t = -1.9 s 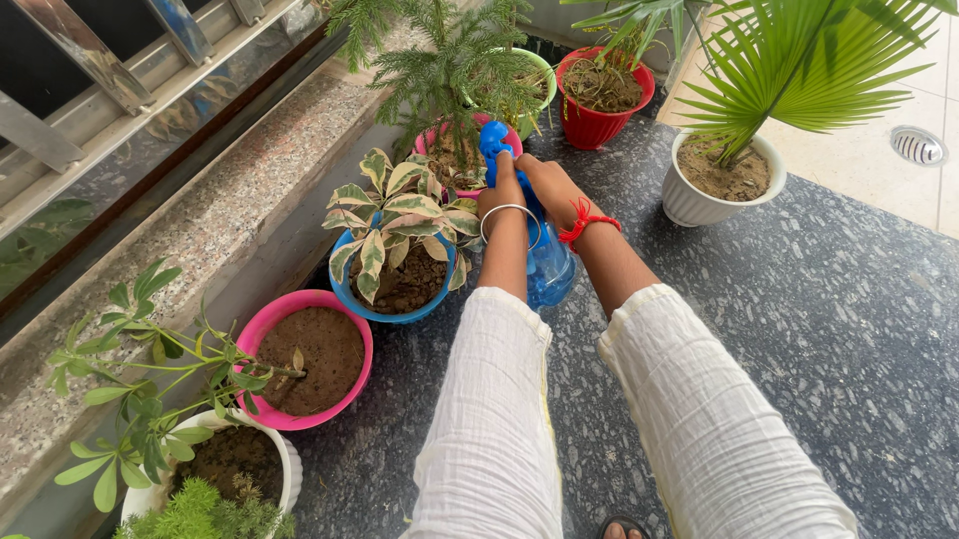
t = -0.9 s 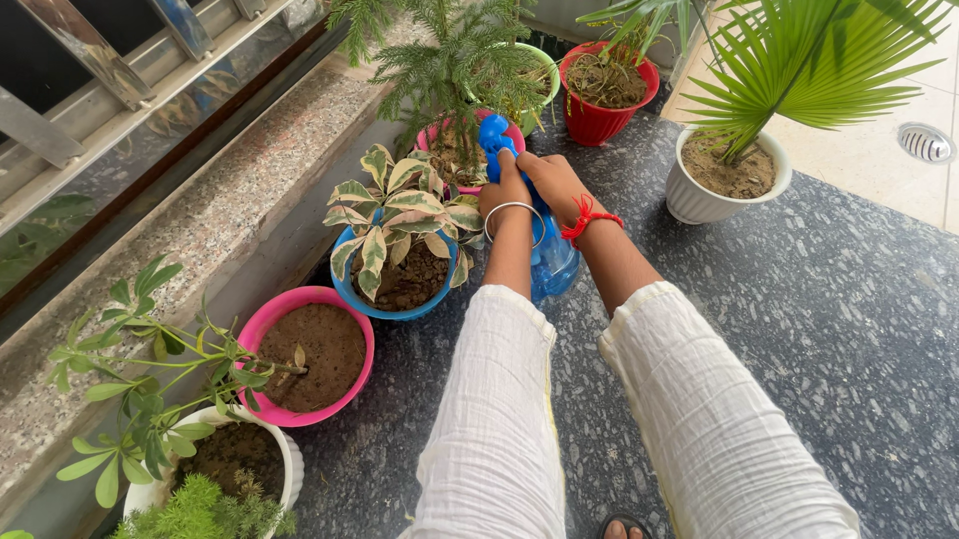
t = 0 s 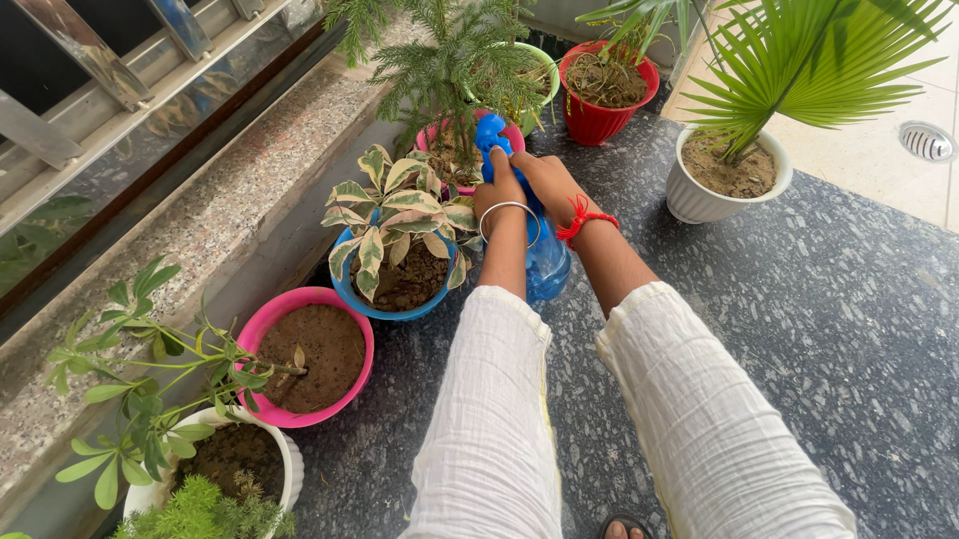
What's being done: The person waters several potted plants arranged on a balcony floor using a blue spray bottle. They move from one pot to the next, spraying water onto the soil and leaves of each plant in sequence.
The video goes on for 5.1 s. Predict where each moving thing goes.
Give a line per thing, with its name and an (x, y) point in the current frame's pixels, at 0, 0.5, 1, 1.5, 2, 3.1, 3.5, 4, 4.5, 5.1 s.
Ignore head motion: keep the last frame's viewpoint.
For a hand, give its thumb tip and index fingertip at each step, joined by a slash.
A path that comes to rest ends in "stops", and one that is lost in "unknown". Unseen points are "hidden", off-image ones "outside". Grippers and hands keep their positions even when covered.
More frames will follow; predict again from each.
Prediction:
blue spray bottle: (542, 244) (549, 242) (542, 243) (531, 253) (553, 253) (565, 253) stops
left hand: (498, 147)/(503, 194) (499, 145)/(512, 193) (493, 146)/(510, 196) (501, 147)/(502, 178) (524, 154)/(522, 183) (537, 152)/(535, 186) (540, 163)/(537, 186) (541, 162)/(535, 188) (536, 156)/(535, 180) (536, 161)/(530, 185)
right hand: (516, 158)/(510, 181) (518, 154)/(515, 178) (513, 157)/(506, 179) (508, 161)/(504, 184) (525, 183)/(518, 191) (535, 195)/(529, 185) (534, 183)/(532, 196) (537, 192)/(532, 189) (534, 175)/(532, 200) (533, 178)/(530, 195)

